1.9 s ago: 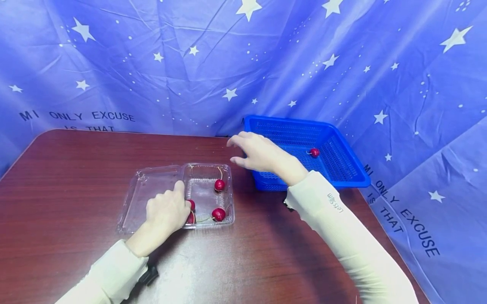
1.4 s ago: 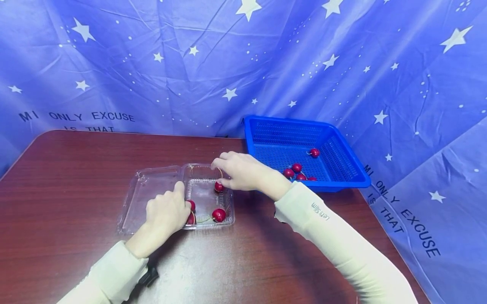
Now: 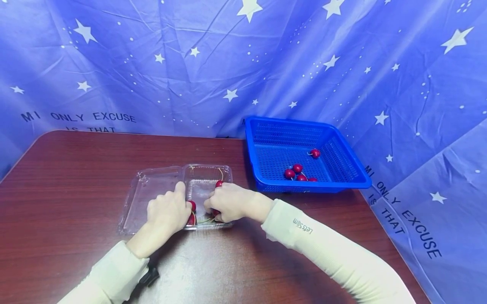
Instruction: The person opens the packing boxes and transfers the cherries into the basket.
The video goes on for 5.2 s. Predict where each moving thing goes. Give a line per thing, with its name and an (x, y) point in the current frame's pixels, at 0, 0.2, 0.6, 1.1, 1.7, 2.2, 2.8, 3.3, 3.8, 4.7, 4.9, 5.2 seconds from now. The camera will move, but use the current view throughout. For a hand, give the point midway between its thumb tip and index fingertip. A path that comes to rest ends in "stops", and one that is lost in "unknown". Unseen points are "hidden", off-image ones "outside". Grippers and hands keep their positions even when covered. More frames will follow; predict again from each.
red cherry with stem: (217, 215) (217, 215) (215, 215) (214, 214) (214, 212) (214, 205) (214, 198) (220, 179) (234, 159) (263, 138) (270, 136) (285, 136)
right hand: (221, 217) (220, 216) (216, 216) (217, 217) (217, 214) (216, 209) (217, 203) (222, 185) (235, 164) (262, 142) (270, 140) (284, 140)

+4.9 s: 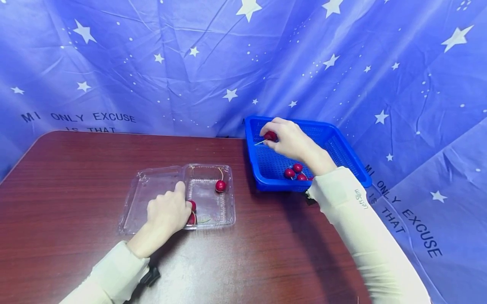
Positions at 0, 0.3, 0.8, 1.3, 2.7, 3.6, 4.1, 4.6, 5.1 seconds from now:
red cherry with stem: (270, 136) (285, 136) (303, 140) (308, 146) (298, 166) stops
right hand: (270, 139) (284, 139) (304, 143) (310, 150) (307, 164) (298, 155) (287, 144) (267, 139) (245, 150)

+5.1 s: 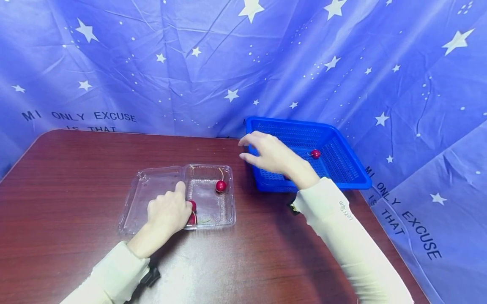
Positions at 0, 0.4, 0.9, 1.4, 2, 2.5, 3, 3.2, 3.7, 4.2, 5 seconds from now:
red cherry with stem: (221, 186) (221, 186) (221, 186) hidden hidden hidden hidden hidden hidden hidden (213, 176)
right hand: (246, 151) (226, 171) (219, 188) (219, 191) (218, 194) (217, 197) (212, 201) (211, 201) (210, 204) (211, 199) (217, 180)

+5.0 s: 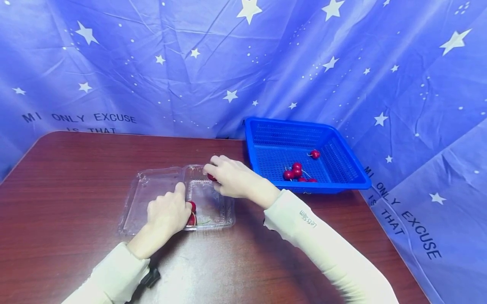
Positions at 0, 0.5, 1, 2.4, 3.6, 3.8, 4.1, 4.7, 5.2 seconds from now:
red cherry with stem: (212, 177) (225, 159) (238, 145) (293, 142) (297, 147) (297, 152) (297, 154) (288, 160) (288, 160)
right hand: (217, 180) (227, 162) (240, 148) (294, 145) (300, 155) (300, 158) stops

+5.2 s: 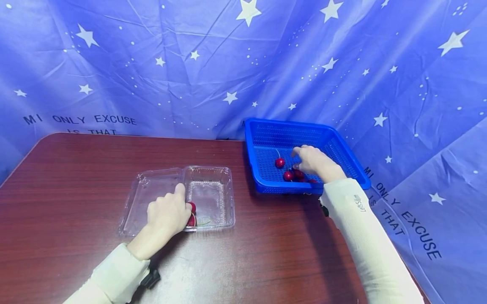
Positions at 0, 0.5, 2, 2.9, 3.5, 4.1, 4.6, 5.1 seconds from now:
right hand: (299, 162) (299, 157) (262, 143) (212, 176) (197, 203) (197, 209) (197, 210) (202, 207)

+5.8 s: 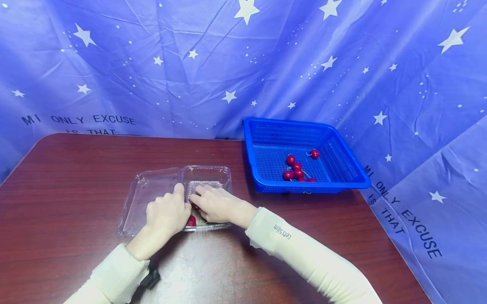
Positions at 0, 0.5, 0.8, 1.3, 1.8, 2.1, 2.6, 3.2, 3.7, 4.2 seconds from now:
red cherry with stem: (196, 207) hidden hidden hidden (205, 189) (211, 178) (229, 155) (243, 142) (266, 134) (282, 135)
right hand: (203, 207) (203, 207) (205, 207) (208, 204) (213, 193) (216, 181) (230, 156) (244, 144) (268, 135) (287, 137)

